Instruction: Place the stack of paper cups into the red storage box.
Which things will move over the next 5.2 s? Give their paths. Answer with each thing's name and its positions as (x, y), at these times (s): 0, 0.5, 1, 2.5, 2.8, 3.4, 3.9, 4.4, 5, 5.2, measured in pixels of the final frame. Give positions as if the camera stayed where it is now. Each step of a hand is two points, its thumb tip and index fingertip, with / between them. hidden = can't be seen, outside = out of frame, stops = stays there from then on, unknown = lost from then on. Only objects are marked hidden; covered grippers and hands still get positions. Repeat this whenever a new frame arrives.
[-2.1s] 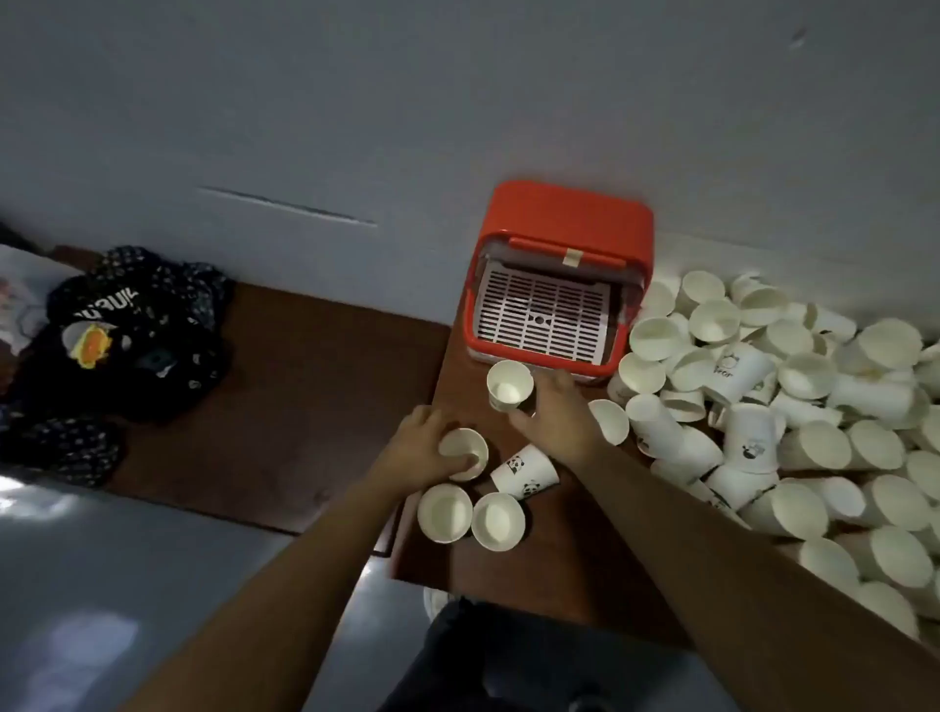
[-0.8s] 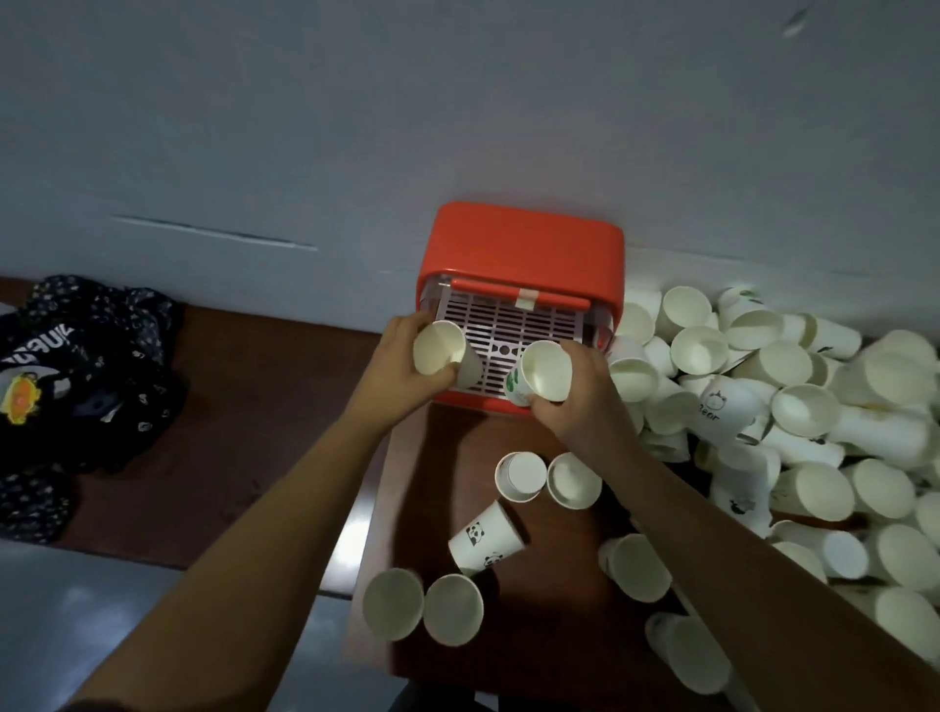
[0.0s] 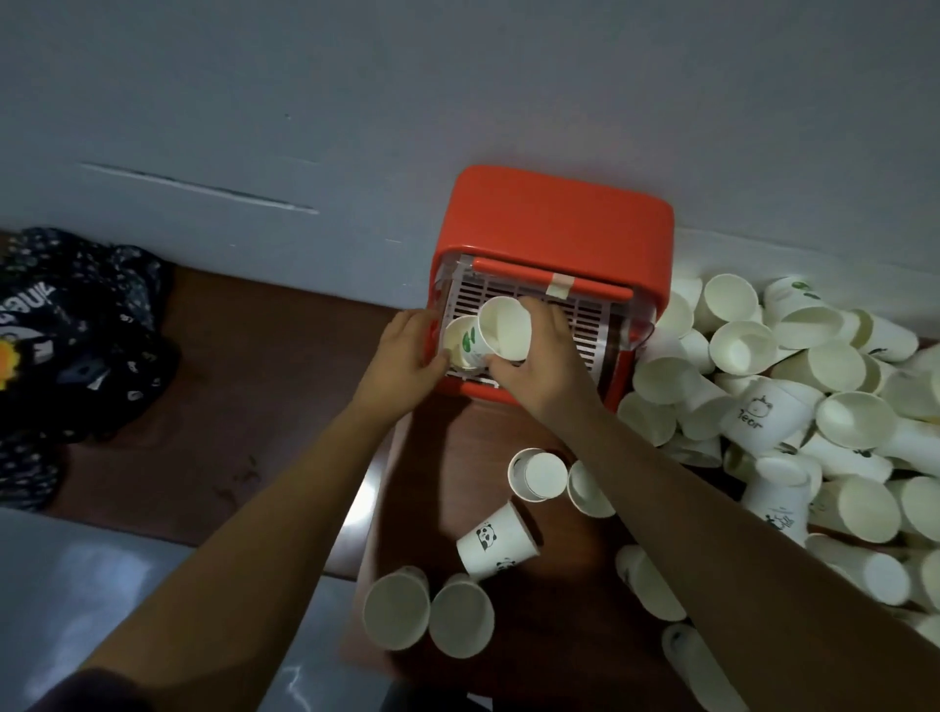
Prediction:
paper cup with green print: (498, 329) (460, 355) (455, 374) hidden hidden hidden hidden hidden hidden hidden
white paper cup: (397, 609) (397, 609) (397, 609) (462, 346) (467, 350) hidden hidden hidden hidden hidden
white paper cup: (461, 617) (461, 617) (461, 617) (555, 381) (525, 360) (455, 344) (459, 350) (459, 350) (459, 350) hidden
paper cup with panda print: (498, 542) (498, 542) (498, 542) (498, 542) (498, 542) (498, 542) (498, 542) (508, 529) (399, 355) (436, 329)
white printed paper cup: (538, 476) (538, 476) (538, 476) (538, 476) (538, 476) (538, 476) (538, 476) (526, 481) (522, 440) (529, 427)
left hand: (448, 355)/(440, 318) (392, 461)/(393, 452) (405, 582)/(408, 540) (479, 373)/(451, 317) (480, 383)/(461, 329) (441, 352)/(438, 323) (430, 408)/(431, 391) (511, 573)/(498, 503) (417, 392)/(378, 320) (452, 365)/(411, 298)
right hand: (485, 359)/(515, 301) (467, 385)/(482, 323) (444, 553)/(455, 473) (545, 408)/(582, 361) (514, 390)/(551, 340) (455, 374)/(471, 327) (513, 448)/(530, 388) (540, 498)/(533, 449) (520, 459)/(550, 411) (531, 451)/(567, 406)

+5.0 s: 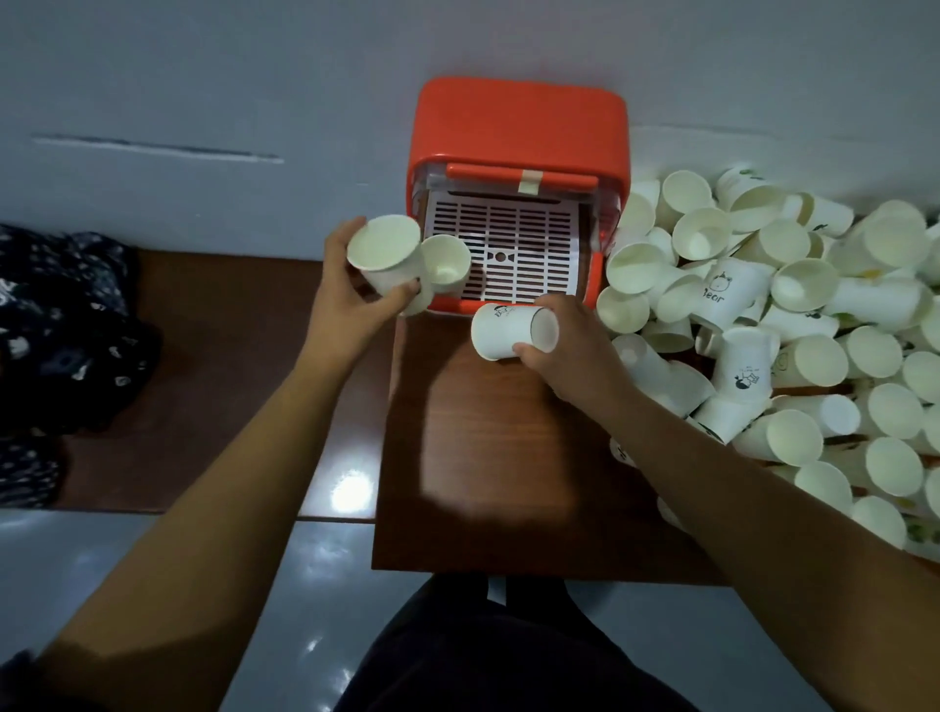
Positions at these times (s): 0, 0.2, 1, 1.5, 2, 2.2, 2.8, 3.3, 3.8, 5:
paper cup with panda print: (391, 260) (421, 238) (437, 243) hidden hidden hidden hidden hidden hidden hidden
white printed paper cup: (514, 332) (519, 318) (476, 272) (425, 225) (445, 255) (444, 256) (445, 259) (445, 259) (445, 259) hidden
white paper cup: (576, 373) (576, 373) (576, 373) (576, 373) (576, 373) (576, 373) (576, 373) (602, 379) (566, 347) (433, 246)
white printed paper cup: (639, 360) (639, 360) (639, 360) (639, 360) (639, 360) (639, 360) (639, 360) (621, 358) (587, 366) (481, 245)
left hand: (412, 292)/(366, 230) (441, 269)/(393, 213) (444, 261)/(436, 246) (436, 260)/(406, 201) (444, 282)/(432, 230) (442, 280)/(431, 233) (546, 377)/(547, 335) (588, 407)/(588, 351) (549, 368)/(531, 325) (443, 262)/(429, 238)
right hand: (515, 347)/(536, 303) (523, 337)/(551, 294) (493, 290)/(508, 261) (452, 223)/(456, 198) (459, 265)/(467, 228) (459, 263)/(466, 233) (616, 358)/(639, 315) (623, 382)/(637, 343) (596, 400)/(607, 354) (478, 264)/(510, 213)

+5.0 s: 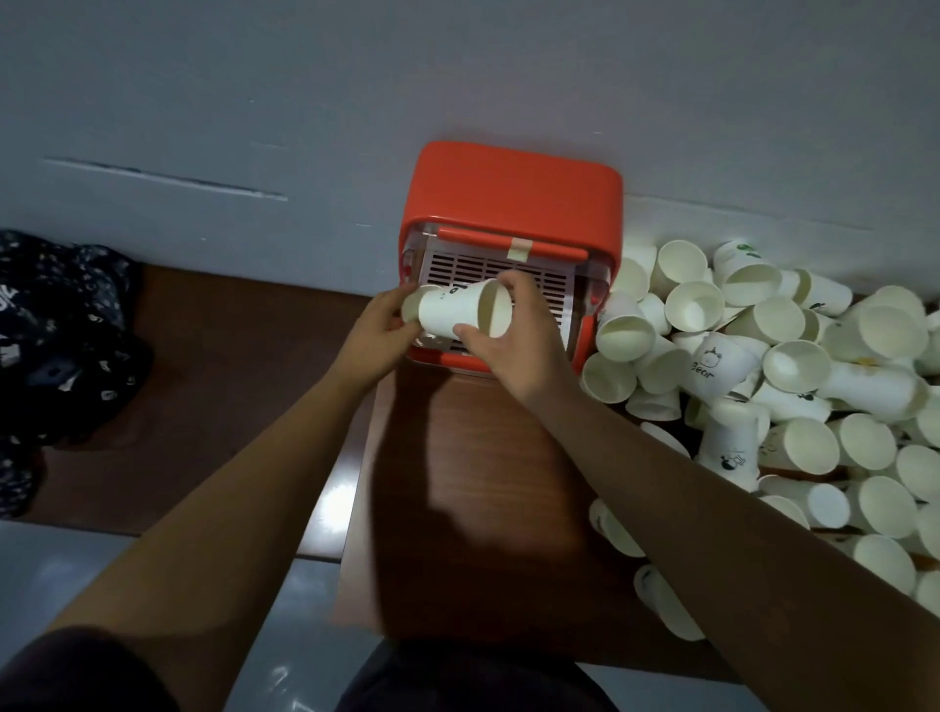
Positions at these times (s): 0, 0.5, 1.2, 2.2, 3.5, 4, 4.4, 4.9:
white printed paper cup: (466, 308) (428, 310) (433, 310) (433, 310) hidden hidden hidden hidden
white paper cup: (617, 527) (617, 527) (617, 527) (562, 472) (429, 308) (414, 308) hidden hidden
paper cup with cartoon print: (672, 455) (672, 455) (672, 455) (656, 465) (516, 335) (442, 294) (431, 309) (432, 305)
left hand: (428, 318)/(419, 291) (408, 308)/(416, 293) (440, 403)/(446, 409) (576, 510)/(577, 445) (443, 334)/(415, 279) (391, 325)/(397, 295) (410, 323)/(411, 287) (443, 398)/(445, 390)
right hand: (460, 328)/(497, 279) (421, 336)/(441, 278) (574, 441)/(600, 406) (657, 453)/(684, 445) (505, 360)/(542, 305) (427, 324)/(458, 261) (421, 333)/(454, 281) (557, 426)/(580, 397)

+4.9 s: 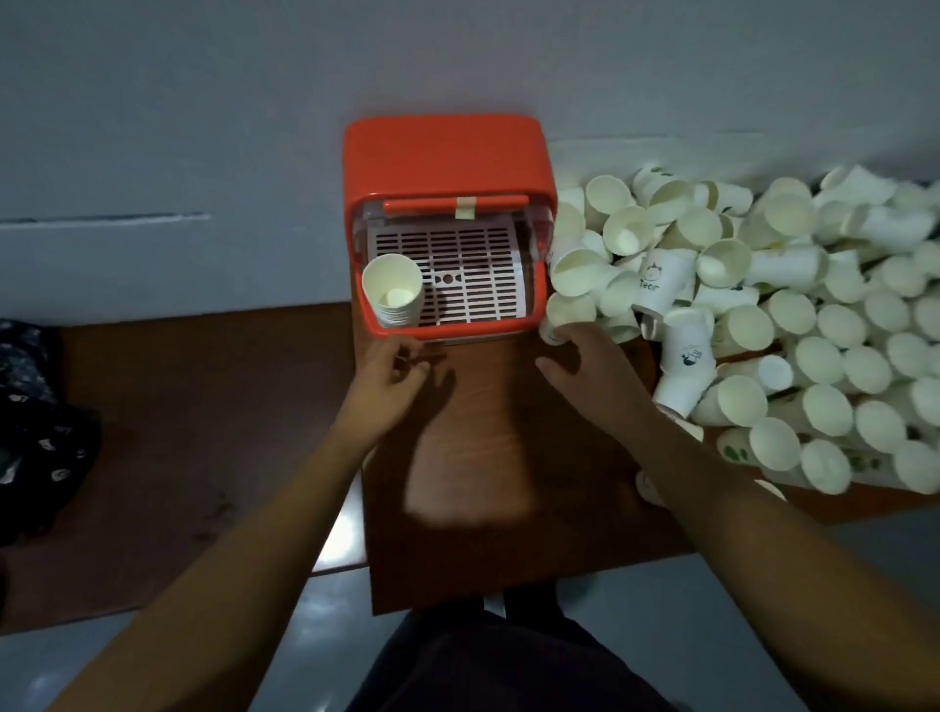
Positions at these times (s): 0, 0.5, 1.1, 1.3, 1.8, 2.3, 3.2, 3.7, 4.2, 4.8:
white paper cup: (649, 487) (667, 485) (654, 455) (652, 452) (628, 420) (469, 336) (391, 272) (379, 289) hidden hidden
white paper cup: (770, 490) (770, 490) (770, 490) (758, 502) (735, 478) (599, 352) (481, 249) (401, 260) (391, 280) (394, 278)
left hand: (426, 365)/(425, 357) (632, 466)/(634, 426) (674, 482)/(678, 427) (687, 470)/(677, 420) (661, 444)/(651, 397) (490, 359)/(462, 307) (414, 287)/(381, 247) (370, 305)/(352, 267) (380, 298)/(370, 267) (511, 395)/(513, 396)
right hand: (537, 359)/(550, 329) (680, 490)/(704, 451) (712, 463)/(732, 443) (736, 504)/(787, 480) (726, 491)/(767, 462) (581, 378)/(618, 327) (480, 278)/(501, 219) (404, 287)/(405, 226) (389, 312)/(394, 248) (593, 379)/(604, 340)

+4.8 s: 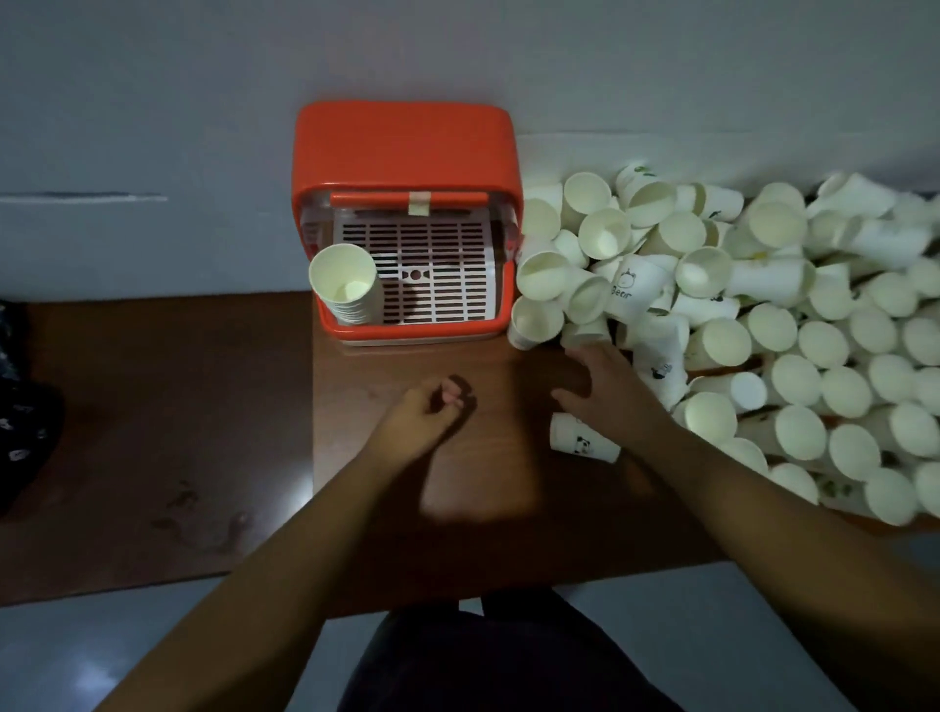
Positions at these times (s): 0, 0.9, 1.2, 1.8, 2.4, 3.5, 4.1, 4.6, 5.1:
paper cup with panda print: (585, 437) (547, 365) (506, 342) (444, 359) (349, 344) (332, 275) hidden hidden hidden
paper cup with hello print: (535, 320) (535, 320) (535, 320) (529, 316) (492, 347) (416, 262) (344, 278) hidden hidden
stack of paper cups: hidden hidden hidden hidden hidden hidden (347, 298) (364, 267) (355, 239)
left hand: (463, 404)/(466, 405) (552, 406)/(540, 333) (512, 375)/(484, 311) (453, 381)/(420, 341) (361, 365)/(316, 319) (361, 309)/(323, 243) (341, 319)/(324, 277) (353, 298)/(340, 267) (348, 251)/(332, 222)
right hand: (552, 391)/(568, 350) (557, 343)/(539, 359) (541, 341)/(530, 371) (520, 333)/(549, 304) (497, 351)/(509, 355) (423, 262)/(438, 254) (350, 308)/(349, 244) (370, 296)/(379, 255) (364, 244)/(376, 221)

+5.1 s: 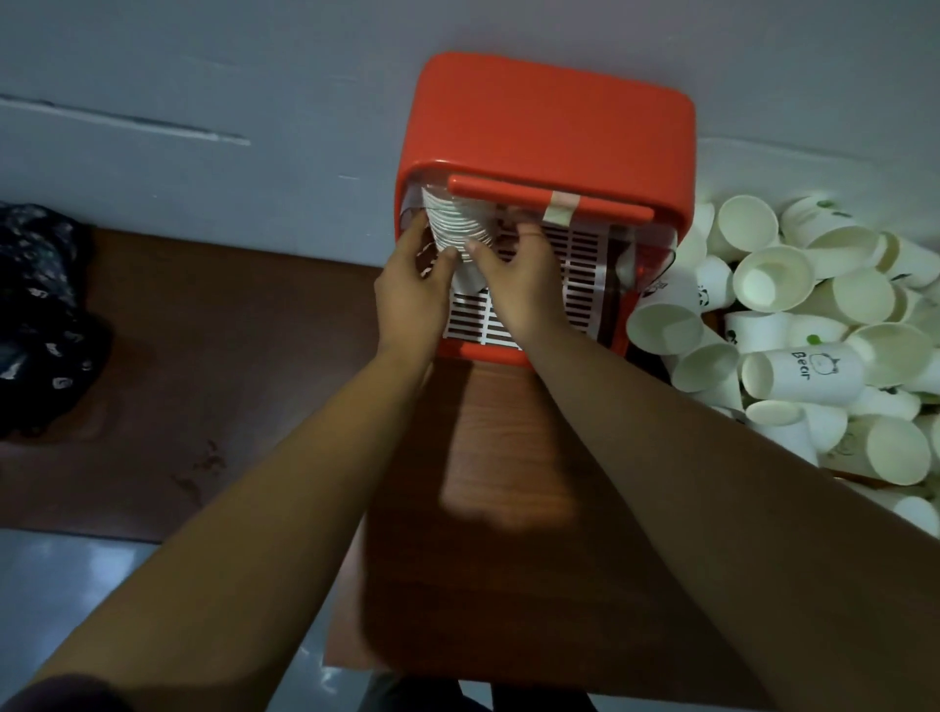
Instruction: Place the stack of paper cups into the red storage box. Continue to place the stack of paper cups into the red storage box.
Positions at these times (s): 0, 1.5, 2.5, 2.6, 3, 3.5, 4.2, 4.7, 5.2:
white printed paper cup: (664, 321) (675, 310) (597, 439) (577, 454) (575, 465) (493, 301) (496, 313) hidden hidden
paper cup with panda print: (707, 366) (698, 364) (661, 466) (643, 473) (627, 463) (627, 377) (565, 305) (502, 314) (512, 315)
paper cup with bear print: hidden hidden (640, 371) (640, 371) (640, 371) (640, 371) (640, 371) (640, 371) (619, 381)
left hand: (453, 250)/(440, 209) (650, 383)/(680, 304) (578, 432)/(598, 402) (556, 450)/(576, 419) (598, 512)/(573, 429) (509, 334)/(475, 251) (490, 360)/(476, 268) (480, 337)/(486, 284) (512, 380)/(517, 373)
right hand: (473, 243)/(492, 217) (692, 414)/(756, 336) (695, 441)/(670, 429) (680, 452)/(653, 436) (624, 498)/(631, 422) (614, 411)/(658, 333) (550, 332)/(599, 259) (504, 344)/(522, 275) (657, 393)/(674, 366)

